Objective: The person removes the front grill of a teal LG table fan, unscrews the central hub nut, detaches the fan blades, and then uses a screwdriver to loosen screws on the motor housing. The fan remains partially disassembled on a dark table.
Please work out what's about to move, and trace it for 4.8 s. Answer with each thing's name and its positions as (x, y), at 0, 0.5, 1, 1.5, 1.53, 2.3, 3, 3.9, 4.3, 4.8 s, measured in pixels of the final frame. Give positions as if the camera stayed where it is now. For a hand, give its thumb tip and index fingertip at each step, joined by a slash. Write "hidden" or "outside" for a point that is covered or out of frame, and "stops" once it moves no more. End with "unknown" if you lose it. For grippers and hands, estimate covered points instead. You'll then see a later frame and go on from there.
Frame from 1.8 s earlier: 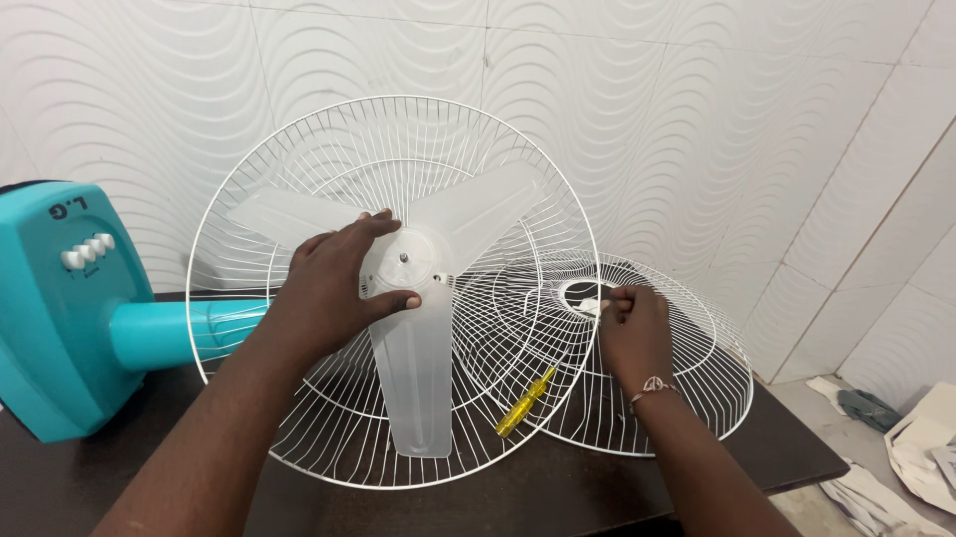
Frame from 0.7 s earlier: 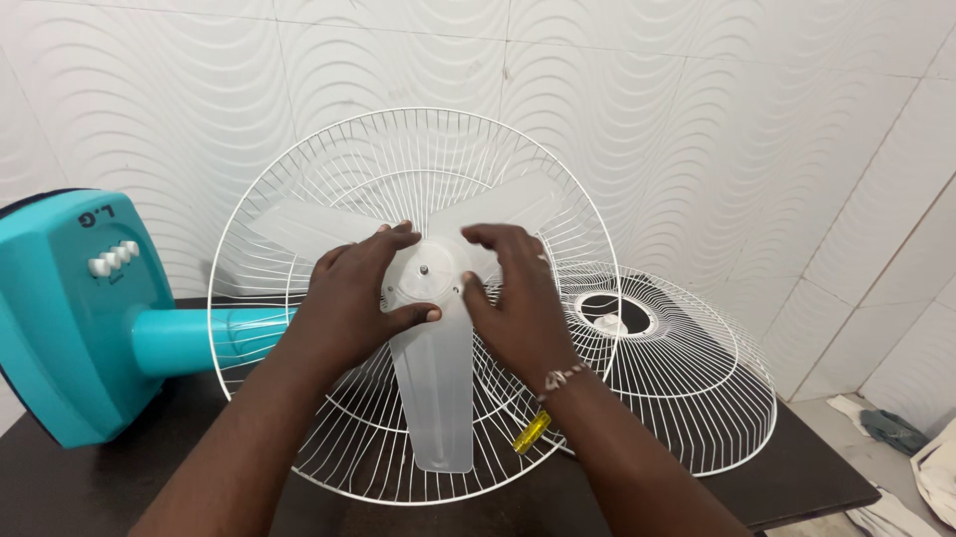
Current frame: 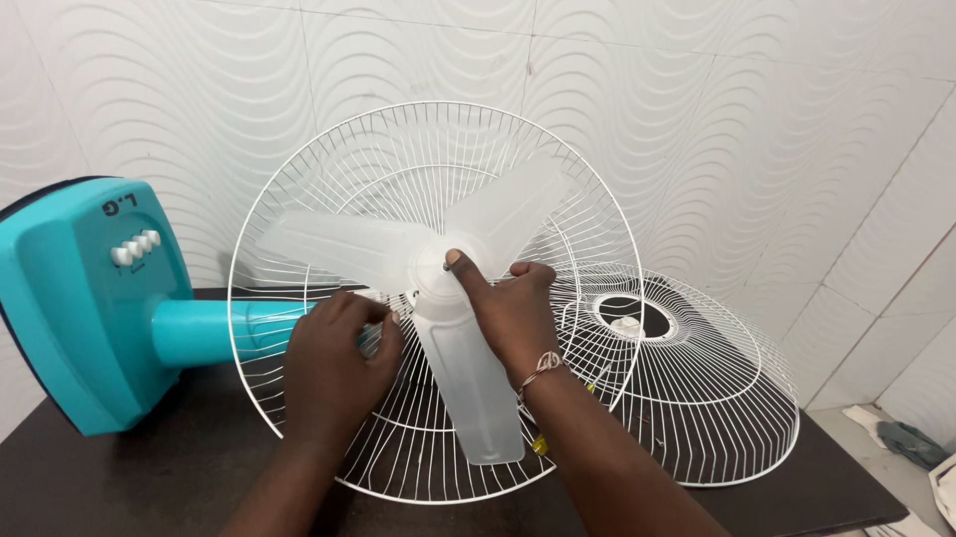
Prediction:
translucent three-blade fan rotor: (445, 268) (444, 268) (440, 268) (442, 269) (442, 269) (442, 269) (434, 264) (432, 263) (436, 263) (438, 240)
left hand: (394, 322)/(385, 319) (430, 346)/(400, 284) (426, 348)/(400, 284) (428, 354)/(405, 290) (428, 354)/(405, 290) (427, 355)/(404, 288) (423, 358)/(401, 286) (424, 361)/(397, 292) (425, 361)/(399, 288) (428, 360)/(395, 283)
right hand: (450, 257)/(515, 272) (441, 267)/(443, 292) (448, 265)/(445, 293) (449, 267)/(450, 292) (448, 266)/(451, 287) (446, 268)/(475, 272) (441, 266)/(460, 248) (463, 273)/(489, 247) (470, 277)/(490, 250) (476, 253)/(503, 220)

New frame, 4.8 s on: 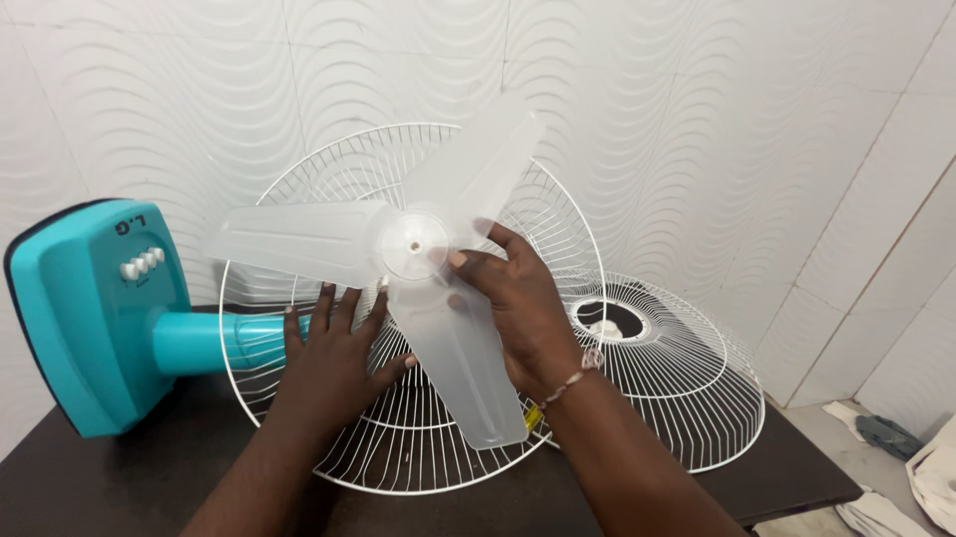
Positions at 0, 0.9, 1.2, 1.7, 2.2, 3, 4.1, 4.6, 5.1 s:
translucent three-blade fan rotor: (417, 248) (714, 263) (615, 308) (608, 305) (613, 313) (595, 318) stops
left hand: (413, 361)/(381, 290) (428, 331)/(399, 261) (419, 297)/(413, 276) (417, 294)/(417, 281) (422, 294)/(418, 284) (425, 296)/(424, 287) (430, 296)/(427, 285) stops
right hand: (449, 258)/(477, 228) (722, 274)/(748, 276) (629, 309)/(652, 324) (629, 315)/(633, 331) (636, 322)/(635, 320) (642, 310)/(641, 303) (419, 320)/(433, 260) (428, 323)/(450, 273) (432, 320)/(451, 277)

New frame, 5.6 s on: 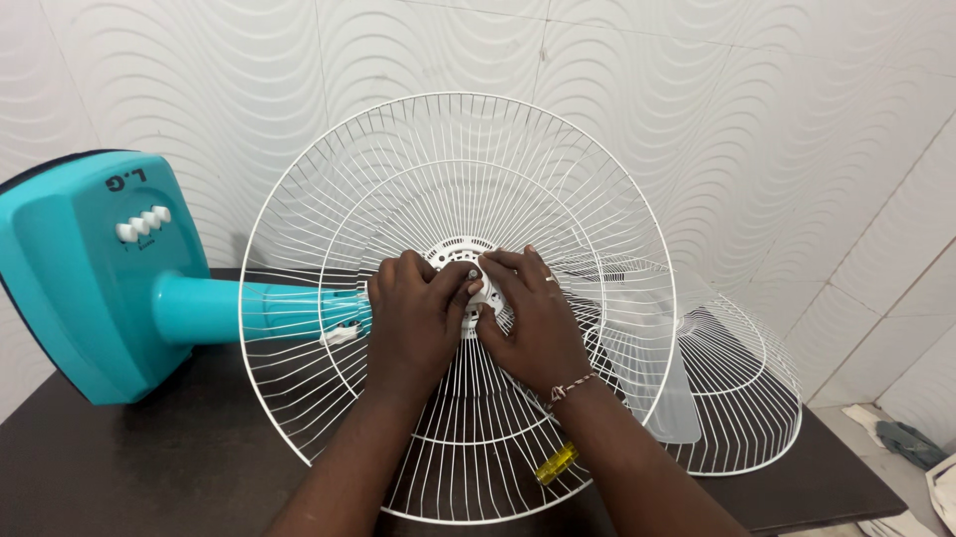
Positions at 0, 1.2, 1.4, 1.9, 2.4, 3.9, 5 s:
right hand: (483, 311)/(483, 258) (498, 292)/(494, 272) (491, 299)/(493, 272) (487, 304)/(495, 267) (494, 304)/(496, 271) (496, 301)/(499, 276) (503, 301)/(500, 278)

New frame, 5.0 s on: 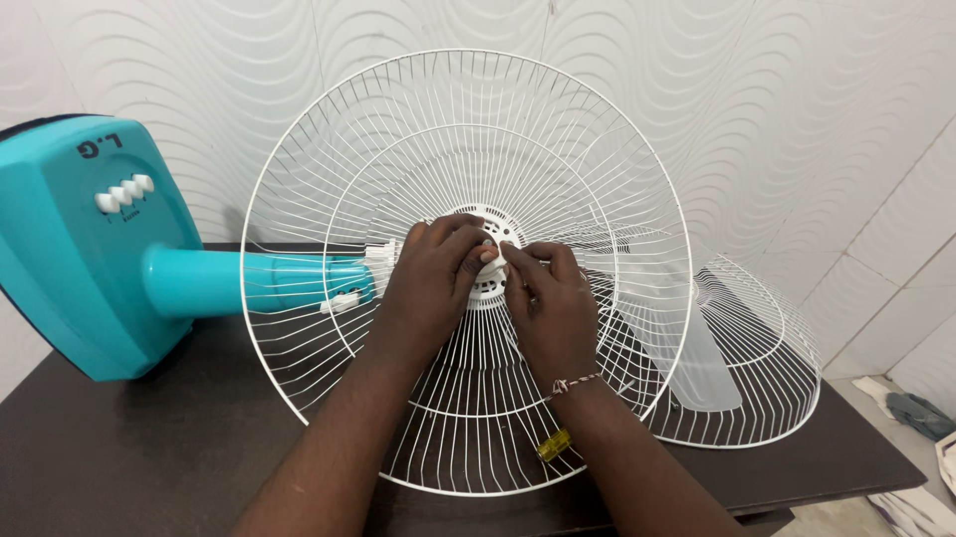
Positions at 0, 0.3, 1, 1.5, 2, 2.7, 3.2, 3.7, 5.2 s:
right hand: (509, 271)/(505, 247) (509, 270)/(511, 249) (487, 280)/(505, 249) (497, 278)/(505, 249) (514, 271)/(513, 247) (500, 284)/(507, 253) (508, 274)/(512, 261) (497, 284)/(507, 258) (510, 267)/(516, 257)

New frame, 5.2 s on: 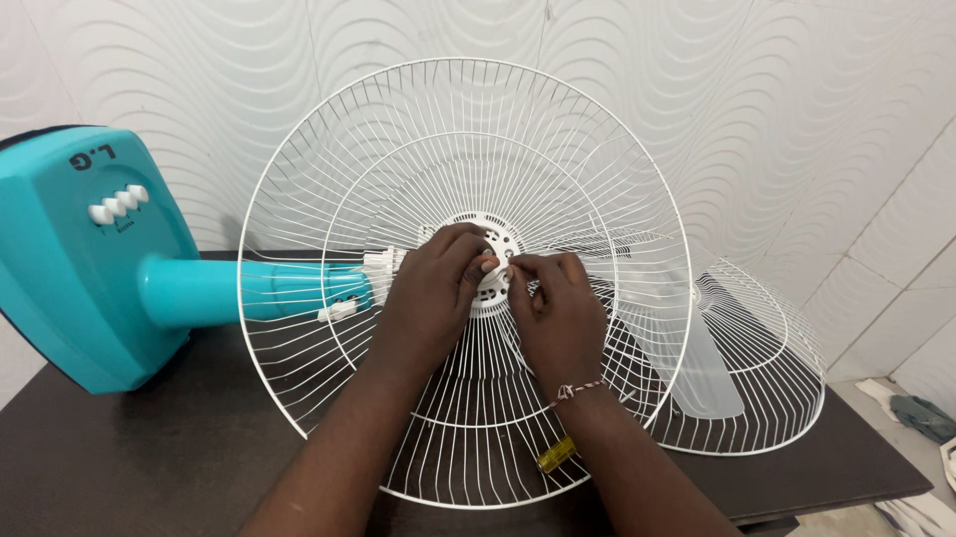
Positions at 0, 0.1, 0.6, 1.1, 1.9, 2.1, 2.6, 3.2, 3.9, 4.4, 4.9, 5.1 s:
left hand: (496, 258)/(488, 253) (497, 256)/(487, 250) (489, 258)/(482, 252) (493, 258)/(484, 251) (493, 260)/(484, 249) (495, 264)/(482, 251) (497, 262)/(469, 233) (502, 263)/(474, 225) (497, 266)/(474, 215) (496, 264)/(461, 230) (499, 261)/(466, 207) (496, 261)/(453, 221)
right hand: (511, 274)/(516, 264) (513, 273)/(516, 262) (502, 283)/(513, 261) (509, 276)/(519, 262) (507, 276)/(518, 260) (506, 276)/(530, 241) (498, 283)/(501, 252) (490, 293)/(516, 235) (514, 280)/(522, 245) (514, 280)/(522, 249) (503, 289)/(517, 251) (504, 291)/(518, 252)

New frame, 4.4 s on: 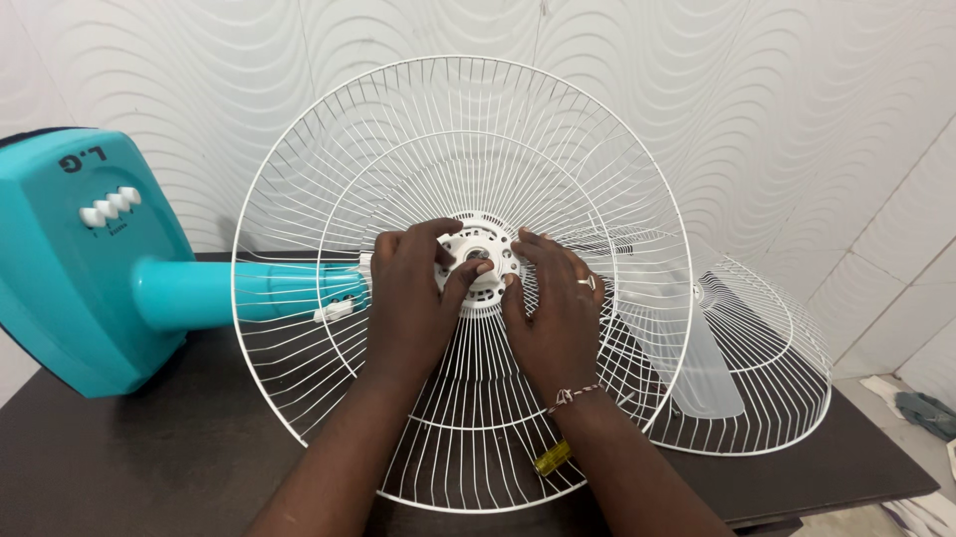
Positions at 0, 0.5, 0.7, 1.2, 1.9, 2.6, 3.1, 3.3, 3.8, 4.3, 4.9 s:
white wire rear fan grill: (469, 264) (470, 265) (469, 265) (469, 265) (469, 267) (469, 265) (466, 266) (468, 266) (468, 270) (466, 280) (464, 283)
teal LG table fan body: (134, 289) (134, 289) (134, 289) (134, 289) (134, 289) (134, 289) (134, 289) (134, 289) (141, 289) (168, 290) (169, 287)
left hand: (491, 264)/(456, 230) (494, 262)/(461, 207) (491, 262)/(448, 221) (488, 265)/(452, 223) (490, 259)/(468, 226) (487, 259)/(460, 223) (490, 260)/(477, 234) (489, 259)/(468, 243) (483, 269)/(462, 243) (461, 285)/(472, 268) (464, 289)/(469, 275)
right hand: (510, 280)/(518, 249) (499, 290)/(513, 251) (500, 292)/(514, 252) (503, 279)/(516, 252) (493, 289)/(519, 252) (491, 294)/(507, 273) (499, 287)/(499, 265) (495, 290)/(505, 251) (491, 294)/(505, 268) (481, 299)/(498, 264) (479, 299)/(499, 268)

